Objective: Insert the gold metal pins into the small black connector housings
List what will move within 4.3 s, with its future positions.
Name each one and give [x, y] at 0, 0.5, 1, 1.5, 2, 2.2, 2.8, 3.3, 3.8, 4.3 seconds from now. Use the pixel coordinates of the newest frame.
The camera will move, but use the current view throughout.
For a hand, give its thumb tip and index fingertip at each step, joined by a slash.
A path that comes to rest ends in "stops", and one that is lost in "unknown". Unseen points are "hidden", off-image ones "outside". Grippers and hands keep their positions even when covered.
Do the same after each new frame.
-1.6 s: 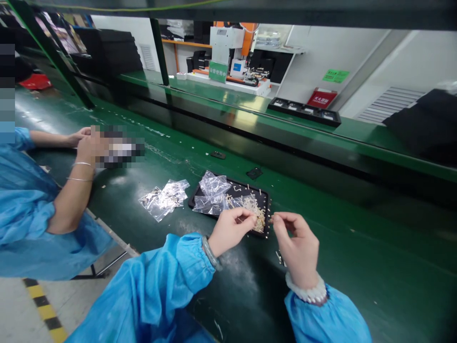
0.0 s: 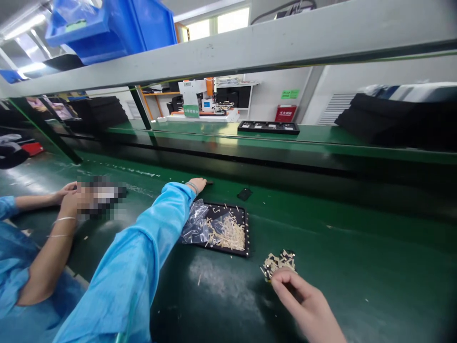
flat black plastic housing: [208, 183] [216, 206] [243, 276] [238, 277] [239, 277] [239, 277] [238, 275] [238, 275] [234, 272] [250, 281]
small gold pin strip: [271, 278] [289, 289] [260, 287] [247, 291] [248, 292] [249, 291] [248, 289] [249, 288] [245, 283] hidden
left hand: [211, 185]/[209, 181] [251, 260]/[265, 269] [245, 262]/[241, 253] [243, 266]/[235, 258] [245, 261]/[241, 260] [244, 256]/[242, 258] [241, 253]/[244, 254] [239, 259]/[246, 256] [240, 249]/[242, 246] [250, 262]/[259, 263]
right hand: [274, 282]/[276, 292] [293, 285]/[286, 290] [265, 285]/[268, 306] [251, 290]/[256, 308] [251, 295]/[253, 307] [252, 293]/[252, 304] [257, 296]/[255, 302] [258, 301]/[254, 297] [272, 298]/[262, 291] [268, 294]/[264, 293]

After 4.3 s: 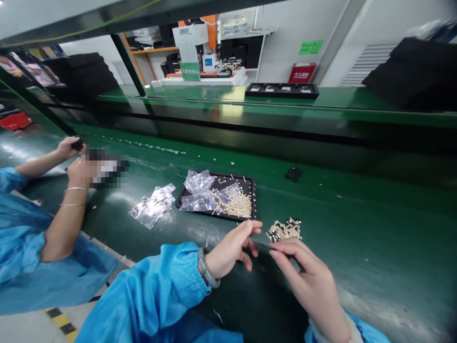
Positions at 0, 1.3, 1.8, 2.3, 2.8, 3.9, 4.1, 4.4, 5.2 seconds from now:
flat black plastic housing: [261, 245] [266, 245] [267, 247] [263, 249] [304, 207] [425, 186] stops
small gold pin strip: hidden hidden hidden hidden hidden hidden hidden [282, 236] [264, 240]
left hand: [256, 227]/[264, 228] [257, 241]/[267, 249] [254, 242]/[262, 247] [258, 242]/[259, 246] [257, 247]/[269, 234] [262, 252]/[267, 254] [264, 255]/[268, 256] [262, 251]/[268, 253] [260, 240]/[262, 244]
right hand: [273, 254]/[269, 253] [272, 252]/[275, 264] [269, 251]/[273, 263] [278, 243]/[269, 249] [317, 215]/[312, 215] [294, 244]/[292, 245] [285, 238]/[285, 237] [285, 239]/[285, 241] [267, 244]/[266, 249]

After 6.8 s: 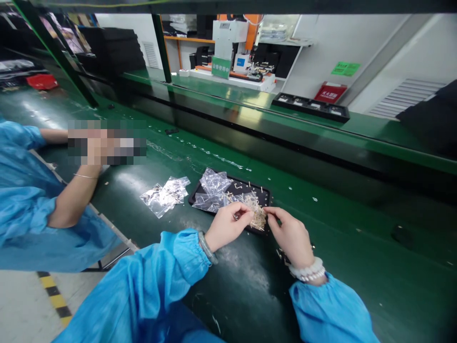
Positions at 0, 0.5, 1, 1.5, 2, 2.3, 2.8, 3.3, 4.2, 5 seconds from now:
small gold pin strip: [261, 210] [259, 215] [257, 218] [257, 220] [256, 221] [257, 220] [258, 220] [263, 215] [267, 235] [261, 230]
left hand: [252, 213]/[253, 218] [255, 216]/[256, 219] [254, 219]/[259, 221] [254, 223]/[256, 223] [255, 222]/[257, 225] [254, 222]/[258, 225] [254, 220]/[257, 223] [252, 212]/[252, 215] [264, 234]/[266, 238] [256, 221]/[261, 222]
right hand: [270, 214]/[264, 211] [265, 220]/[261, 218] [263, 223]/[259, 222] [262, 223]/[258, 224] [261, 224]/[258, 224] [261, 224]/[259, 224] [263, 221]/[261, 224] [267, 217]/[263, 218] [269, 240]/[266, 239] [269, 239]/[266, 235]

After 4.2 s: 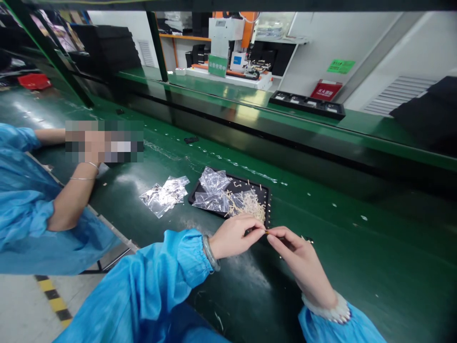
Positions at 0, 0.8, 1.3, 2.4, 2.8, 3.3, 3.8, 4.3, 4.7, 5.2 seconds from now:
left hand: [263, 231]/[266, 235] [255, 219]/[261, 219] [255, 219]/[261, 220] [263, 236]/[261, 232] [262, 233]/[259, 230] [261, 228]/[257, 230] [266, 229]/[262, 229] [264, 230]/[260, 228] [258, 228]/[262, 228] [267, 242]/[277, 241]
right hand: [269, 236]/[266, 235] [268, 235]/[265, 232] [266, 235]/[261, 232] [289, 250]/[285, 246] [293, 253]/[289, 248] [293, 254]/[288, 249] [292, 254]/[287, 251] [292, 255]/[287, 251] [300, 254]/[295, 249] [293, 256]/[288, 248]

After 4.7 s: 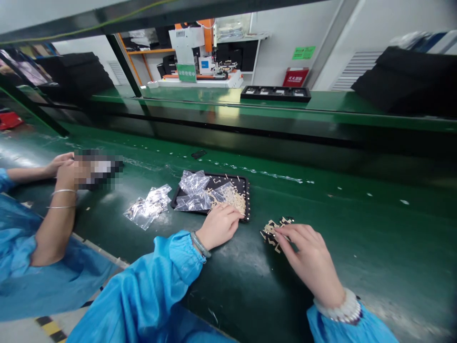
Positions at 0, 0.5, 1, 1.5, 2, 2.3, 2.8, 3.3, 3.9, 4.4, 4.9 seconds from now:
small gold pin strip: hidden hidden [275, 235] [261, 236] [247, 227] [237, 213] [237, 196] [236, 196] [227, 202] [229, 205] [239, 196]
left hand: [240, 220]/[244, 219] [247, 232]/[256, 229] [256, 239]/[264, 236] [257, 237]/[259, 241] [243, 230]/[248, 231] [233, 217]/[238, 219] [224, 203]/[227, 206] [224, 202]/[227, 205] [225, 203]/[229, 205] [226, 207]/[231, 207] [225, 203]/[228, 206]
right hand: [278, 235]/[275, 232] [275, 239]/[271, 233] [279, 238]/[278, 240] [267, 239]/[265, 241] [252, 232]/[247, 230] [242, 214]/[240, 217] [245, 197]/[240, 195] [244, 197]/[237, 196] [231, 205]/[228, 205] [232, 207]/[229, 207] [238, 198]/[239, 200]

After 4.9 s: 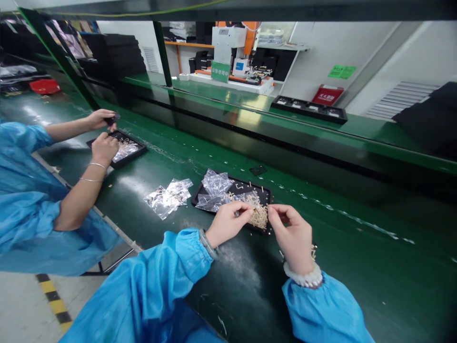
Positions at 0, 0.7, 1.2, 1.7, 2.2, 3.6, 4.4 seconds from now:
small gold pin strip: [268, 207] [261, 223] [263, 228] hidden hidden hidden hidden
left hand: [252, 211]/[254, 214] [259, 221]/[260, 224] [250, 225]/[250, 224] [250, 221]/[252, 220] [251, 221]/[252, 221] [257, 227]/[260, 226] [275, 265]/[278, 266]
right hand: [268, 209]/[266, 211] [265, 223]/[262, 225] [269, 234]/[267, 231] [264, 234]/[261, 231] [262, 234]/[259, 232] [305, 254]/[305, 255] [299, 260]/[294, 260]

